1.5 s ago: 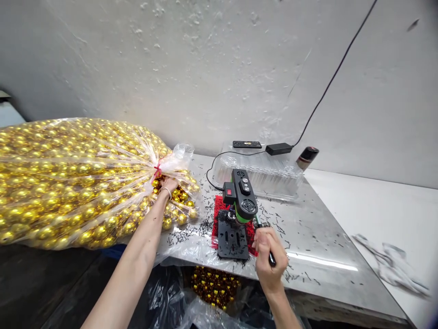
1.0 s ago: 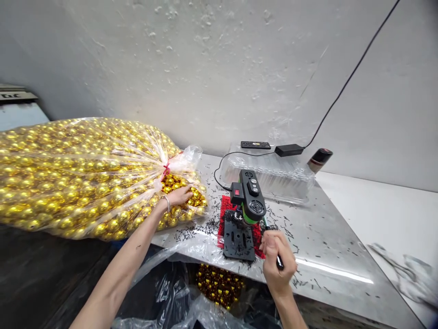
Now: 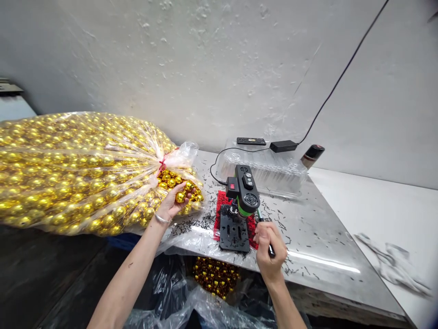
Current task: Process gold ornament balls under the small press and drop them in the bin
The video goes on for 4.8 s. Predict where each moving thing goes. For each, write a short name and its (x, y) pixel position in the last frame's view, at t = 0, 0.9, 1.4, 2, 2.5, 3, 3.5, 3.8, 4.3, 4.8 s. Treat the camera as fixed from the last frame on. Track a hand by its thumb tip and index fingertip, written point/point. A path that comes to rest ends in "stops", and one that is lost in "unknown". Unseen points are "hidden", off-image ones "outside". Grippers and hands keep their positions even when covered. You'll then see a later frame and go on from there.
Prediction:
black press lever handle: (271, 250) (275, 248) (273, 251) (262, 255) (274, 250) (275, 247) (274, 248) (273, 248) (273, 251) (263, 255)
gold ornament ball: (188, 188) (233, 226) (236, 227) (236, 228) (235, 226) hidden hidden hidden hidden hidden
gold ornament ball: (180, 197) hidden hidden hidden hidden (209, 299) (220, 228) (226, 224) (234, 228) (236, 227)
left hand: (187, 185)/(189, 185) (234, 230)/(231, 219) (238, 229)/(234, 220) (239, 231)/(236, 222) (237, 231)/(234, 221) (220, 279)/(221, 285) (218, 225)/(222, 223) (228, 225)/(227, 221) (238, 231)/(236, 222) (239, 231)/(238, 223)
right hand: (262, 232)/(257, 245) (266, 228)/(261, 242) (264, 232)/(258, 244) (260, 244)/(251, 248) (265, 231)/(259, 244) (266, 227)/(262, 242) (265, 228)/(261, 243) (265, 229)/(260, 242) (264, 232)/(257, 242) (259, 241)/(252, 248)

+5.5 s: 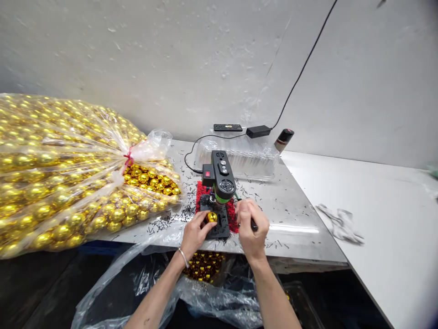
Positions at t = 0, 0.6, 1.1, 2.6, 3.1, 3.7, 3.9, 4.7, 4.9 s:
black press lever handle: (253, 224) (249, 233) (247, 235) (246, 235) (240, 240) (242, 241) (253, 225) (248, 233) (247, 235)
gold ornament ball: hidden hidden hidden hidden hidden hidden (204, 223) (195, 223) (201, 215)
left hand: (216, 226)/(214, 216) (173, 192)/(175, 187) (179, 183)/(179, 178) (216, 219)/(215, 209) (220, 220)/(217, 211) (220, 220)/(217, 210) (218, 227)/(215, 219) (200, 225)/(200, 217) (205, 214)/(204, 212)
right hand: (242, 210)/(238, 224) (239, 217)/(234, 226) (238, 218)/(234, 231) (238, 219)/(233, 230) (236, 226)/(230, 235) (237, 223)/(232, 233) (242, 209)/(240, 226) (239, 216)/(236, 231) (239, 217)/(234, 229)

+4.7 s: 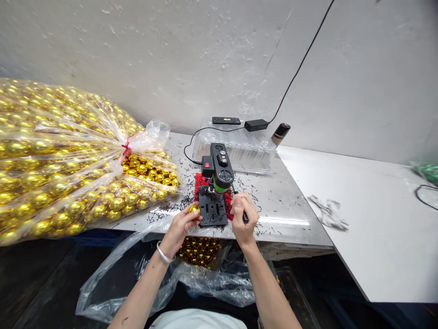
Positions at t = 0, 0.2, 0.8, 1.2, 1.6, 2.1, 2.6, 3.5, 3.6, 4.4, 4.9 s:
black press lever handle: (245, 217) (245, 218) (244, 219) (237, 224) (234, 225) (249, 214) (245, 216) (244, 219) (243, 219) (251, 208) (247, 215)
gold ornament ball: (194, 211) (199, 204) (211, 205) (213, 205) (214, 204) (211, 237) hidden hidden hidden hidden hidden
gold ornament ball: hidden hidden hidden hidden hidden hidden hidden (168, 177) (167, 183) (210, 204) (213, 206)
gold ornament ball: hidden hidden hidden hidden hidden hidden hidden (157, 189) (157, 199) hidden hidden
left hand: (199, 212)/(199, 205) (204, 202)/(202, 200) (214, 207)/(212, 200) (215, 209)/(214, 201) (215, 208)/(214, 201) (213, 241)/(215, 227) (177, 182)/(177, 182) (165, 175)/(168, 176) (166, 183)/(169, 183) (213, 206)/(211, 199) (215, 208)/(213, 200)
right hand: (237, 202)/(234, 215) (237, 203)/(232, 214) (235, 205)/(231, 213) (233, 212)/(228, 220) (231, 216)/(224, 221) (239, 197)/(236, 212) (237, 201)/(233, 215) (237, 205)/(231, 216) (236, 205)/(231, 216) (241, 190)/(239, 206) (238, 200)/(234, 211)

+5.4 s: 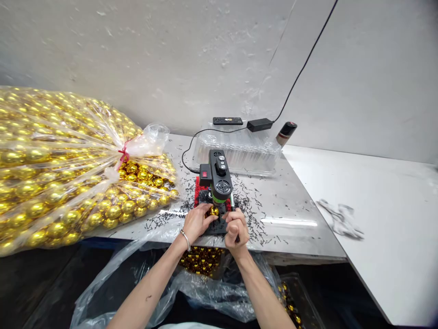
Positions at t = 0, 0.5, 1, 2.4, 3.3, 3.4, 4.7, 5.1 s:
black press lever handle: (237, 238) (251, 221) (246, 229) (245, 231) (242, 236) (250, 225) (244, 231) (244, 231)
gold ornament ball: hidden hidden (192, 253) (213, 211) (214, 211) (212, 212) hidden hidden
left hand: (216, 215)/(213, 205) (214, 223)/(212, 214) (197, 252)/(198, 241) (216, 215)/(214, 206) stops
right hand: (233, 226)/(227, 232) (239, 206)/(237, 223) (237, 211)/(232, 225) (236, 214)/(231, 226) (236, 218)/(230, 230) (239, 209)/(235, 224) (235, 214)/(231, 228) (235, 215)/(231, 227)

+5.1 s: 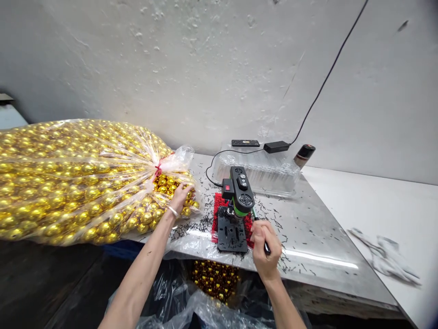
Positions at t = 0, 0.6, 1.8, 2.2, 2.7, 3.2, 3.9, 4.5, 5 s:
black press lever handle: (266, 247) (266, 248) (266, 248) (259, 254) (261, 254) (268, 246) (267, 248) (266, 248) (260, 253)
gold ornament ball: hidden (203, 219) (232, 228) (233, 228) (233, 229) (235, 272) hidden hidden hidden
gold ornament ball: hidden (195, 230) hidden hidden hidden hidden (217, 229) (229, 228) (233, 227)
left hand: (194, 186)/(193, 187) (203, 215)/(205, 206) (235, 232)/(232, 221) (235, 232)/(232, 222) (235, 233)/(232, 222) (238, 270)/(234, 270) (217, 225)/(218, 223) (234, 229)/(232, 221) (236, 230)/(235, 222)
right hand: (256, 230)/(253, 242) (257, 230)/(252, 241) (256, 231)/(252, 242) (254, 239)/(248, 246) (255, 239)/(250, 248) (261, 227)/(258, 243) (259, 230)/(254, 244) (258, 231)/(253, 243) (254, 239)/(248, 247)

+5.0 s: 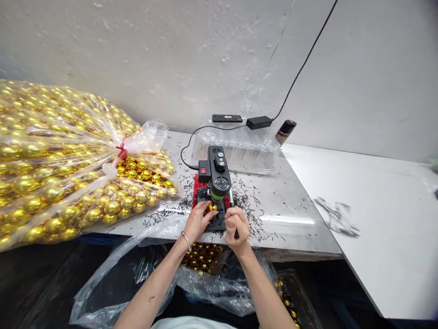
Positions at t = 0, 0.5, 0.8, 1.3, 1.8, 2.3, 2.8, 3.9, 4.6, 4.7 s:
black press lever handle: (236, 233) (231, 234) (247, 219) (244, 227) (243, 229) (242, 229) (241, 229) (241, 229) (229, 232) (231, 233)
gold ornament ball: (212, 207) (212, 207) (210, 220) hidden hidden hidden hidden hidden hidden hidden
gold ornament ball: hidden hidden hidden hidden hidden hidden (184, 200) (212, 209) stops
left hand: (215, 210)/(215, 202) (215, 210)/(215, 203) (215, 226)/(215, 217) (171, 189)/(174, 186) (177, 191)/(179, 183) (176, 180)/(177, 174) (181, 198)/(186, 193) (214, 212)/(211, 202) stops
right hand: (231, 220)/(225, 228) (228, 223)/(223, 229) (238, 203)/(234, 219) (234, 209)/(230, 223) (234, 211)/(229, 224) (233, 212)/(228, 224) (233, 212)/(228, 224) (234, 214)/(227, 225) (227, 223)/(222, 228) (228, 222)/(222, 228)

